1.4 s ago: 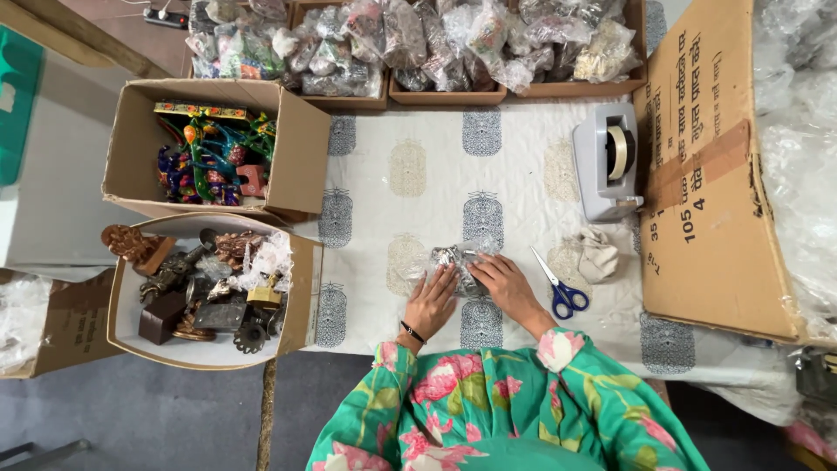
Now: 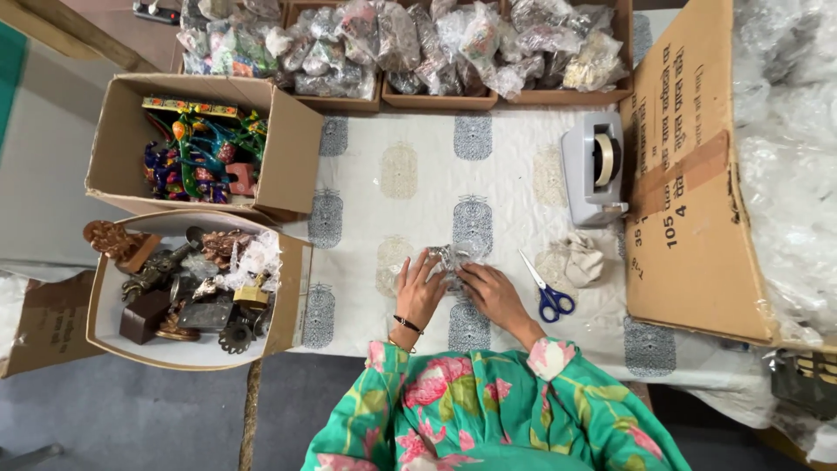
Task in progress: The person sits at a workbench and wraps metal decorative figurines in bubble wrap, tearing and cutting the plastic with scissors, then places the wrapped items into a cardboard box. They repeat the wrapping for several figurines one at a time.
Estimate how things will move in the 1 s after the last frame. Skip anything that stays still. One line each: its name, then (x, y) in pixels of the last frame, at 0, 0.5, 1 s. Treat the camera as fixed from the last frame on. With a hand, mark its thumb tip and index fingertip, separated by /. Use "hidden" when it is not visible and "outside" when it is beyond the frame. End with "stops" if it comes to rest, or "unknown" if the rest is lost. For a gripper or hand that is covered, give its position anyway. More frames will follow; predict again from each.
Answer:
left hand: (445, 283)/(443, 271) (445, 265)/(441, 263) (447, 271)/(445, 266)

